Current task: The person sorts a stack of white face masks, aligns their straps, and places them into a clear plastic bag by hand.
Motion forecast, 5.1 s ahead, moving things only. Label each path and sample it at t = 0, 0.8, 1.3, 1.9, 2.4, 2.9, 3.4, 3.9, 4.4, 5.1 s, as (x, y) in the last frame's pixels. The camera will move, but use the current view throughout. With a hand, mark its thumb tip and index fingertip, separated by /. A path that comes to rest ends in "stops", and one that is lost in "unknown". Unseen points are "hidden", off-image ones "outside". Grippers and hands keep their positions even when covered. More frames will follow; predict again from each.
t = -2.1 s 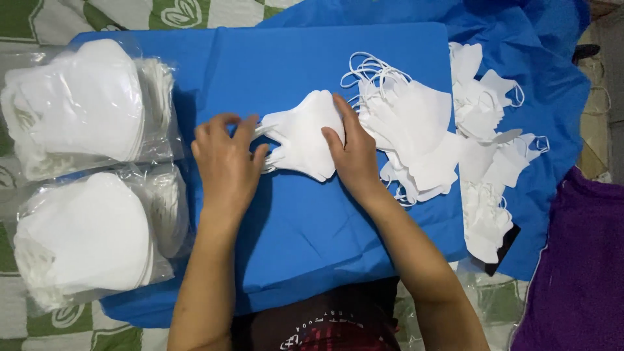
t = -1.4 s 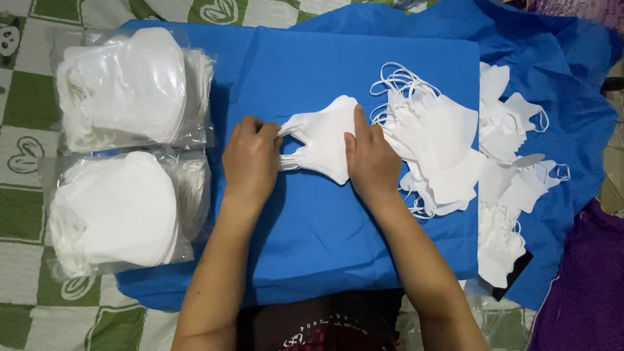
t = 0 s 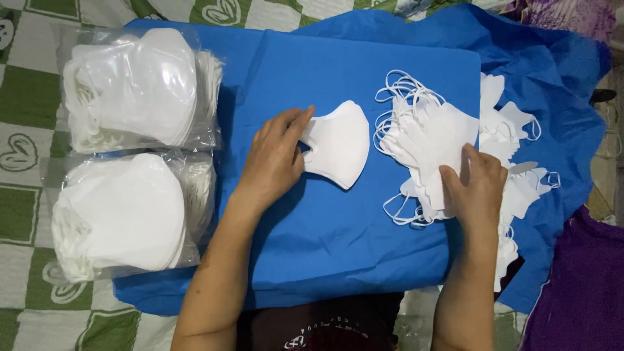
white face mask: (447, 138) (445, 138) (446, 138) (446, 139) (510, 144) (410, 150) (377, 169) (376, 171) (340, 143) (338, 144)
left hand: (293, 152)/(313, 110) (317, 144)/(333, 120) (317, 144)/(332, 121) (315, 143)/(330, 121) (318, 148)/(327, 125) (353, 182)/(342, 120) (348, 191)/(351, 145) (330, 184)/(333, 166) (315, 171)/(315, 167) (294, 141)/(306, 125)
right hand: (441, 168)/(467, 148) (443, 163)/(471, 140) (445, 162)/(469, 141) (457, 161)/(479, 136) (518, 173)/(542, 153) (427, 185)/(452, 157) (406, 194)/(427, 163) (416, 170)/(402, 157) (362, 148)/(364, 124) (376, 153)/(385, 126)

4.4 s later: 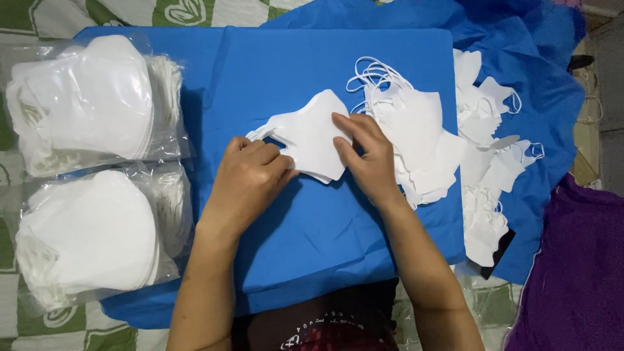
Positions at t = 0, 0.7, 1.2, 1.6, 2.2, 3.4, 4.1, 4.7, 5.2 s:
white face mask: (413, 119) (413, 119) (410, 120) (422, 121) (474, 117) (305, 136) (313, 134) stops
white face mask: hidden hidden hidden hidden hidden (412, 129) (412, 129) (418, 141) (364, 183)
left hand: (290, 168)/(290, 164) (267, 139)/(276, 121) (268, 134)/(269, 114) (270, 133)/(275, 113) (290, 141)/(287, 116) (256, 140)/(248, 124) (272, 148)/(283, 117) (292, 147)/(305, 133) (328, 185)/(329, 175)
right hand: (337, 139)/(336, 114) (353, 143)/(358, 114) (413, 138)/(450, 114) (437, 131)/(450, 121) (483, 131)/(485, 117) (326, 129)/(337, 103) (409, 140)/(439, 118) (444, 168)/(439, 148) (383, 173)/(400, 134)

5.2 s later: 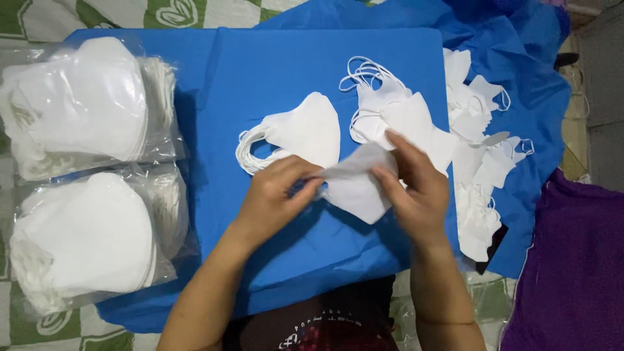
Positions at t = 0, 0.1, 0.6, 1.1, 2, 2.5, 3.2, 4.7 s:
white face mask: (359, 181) (343, 173) (304, 136) (304, 138) (307, 139) (307, 139) hidden hidden
white face mask: (406, 122) (406, 122) (406, 122) (406, 122) (403, 126) (390, 195) (315, 127) (305, 139)
left hand: (323, 184)/(324, 173) (310, 171)/(312, 164) (254, 136)/(247, 119) (255, 143)/(255, 128) (265, 143)/(263, 109) (286, 169)/(277, 112) (276, 135)/(274, 115) (272, 130)/(271, 114)
right hand: (378, 170)/(394, 132) (362, 167)/(392, 117) (328, 128)/(332, 103) (324, 135)/(327, 113) (410, 144)/(432, 120) (412, 198)/(408, 194) (340, 137)/(339, 118) (461, 147)/(490, 132)

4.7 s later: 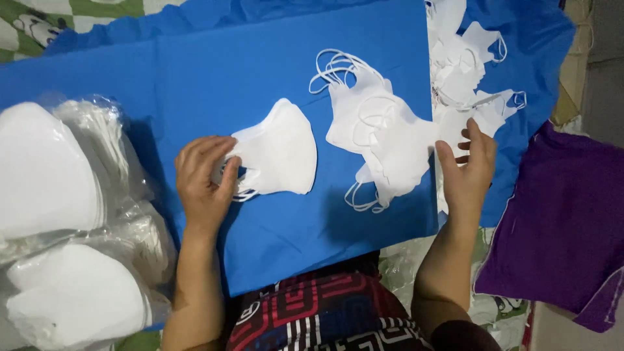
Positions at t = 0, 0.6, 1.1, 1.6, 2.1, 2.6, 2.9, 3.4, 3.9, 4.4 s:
white face mask: (405, 146) (405, 149) (422, 163) (340, 235) (281, 164) (279, 156) stops
white face mask: hidden hidden hidden (408, 164) (408, 164) (408, 164) (408, 164) (403, 152) (430, 160) (340, 213)
left hand: (240, 153)/(234, 138) (239, 157)/(235, 144) (238, 173)/(210, 146) (318, 230)/(310, 221) (226, 171)/(221, 158) (226, 160)/(226, 145) (237, 161)/(217, 139) (241, 165)/(220, 142) (245, 168)/(222, 143) (311, 229)/(304, 204)
right hand: (440, 139)/(471, 121) (437, 140)/(442, 138) (458, 159)/(465, 160) (370, 195)/(387, 173) (313, 170)/(314, 141) (305, 162)/(307, 132) (411, 166)/(420, 147) (411, 157)/(434, 143) (457, 165)/(465, 163) (373, 183)/(374, 179)

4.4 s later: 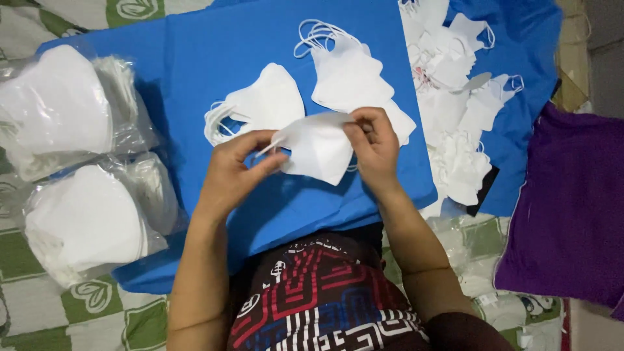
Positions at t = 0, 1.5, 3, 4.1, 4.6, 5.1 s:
white face mask: (318, 146) (268, 107) (268, 107) hidden hidden hidden
white face mask: (351, 78) (351, 78) (352, 66) (265, 106) (268, 107) (270, 108)
left hand: (292, 162)/(284, 138) (227, 115)/(208, 93) (226, 116)/(213, 98) (221, 112)/(212, 96) (230, 120)/(224, 93) (238, 120)/(221, 91)
right hand: (350, 122)/(351, 118) (351, 106)/(355, 79) (364, 83)/(360, 79) (292, 107)/(287, 84) (300, 110)/(300, 84) (355, 96)/(353, 90)

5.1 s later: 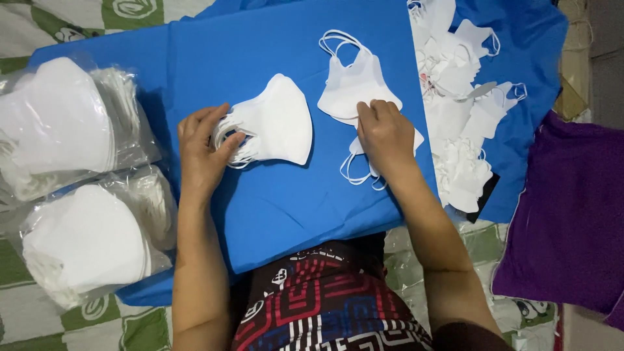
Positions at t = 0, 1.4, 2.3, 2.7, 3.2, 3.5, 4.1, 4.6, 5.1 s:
stack of white face masks: (276, 123) (276, 123) (279, 123) (277, 156) (281, 159) (280, 159) (280, 158) (286, 169) (286, 174)
white face mask: (357, 90) (276, 121) (278, 121) hidden hidden hidden hidden hidden hidden
left hand: (244, 133)/(227, 104) (230, 129)/(223, 109) (287, 125)/(260, 98) (278, 158)/(270, 133) (273, 171)/(268, 124) (276, 168)/(263, 120) (275, 159)/(267, 115) (294, 180)/(273, 129) (274, 173)/(259, 166)
right hand: (361, 110)/(359, 104) (310, 117)/(306, 98) (289, 133)/(308, 92) (295, 161)/(301, 121) (281, 188)/(296, 122) (278, 198)/(293, 122) (273, 201)/(273, 136) (306, 172)/(300, 145) (305, 166)/(306, 148)

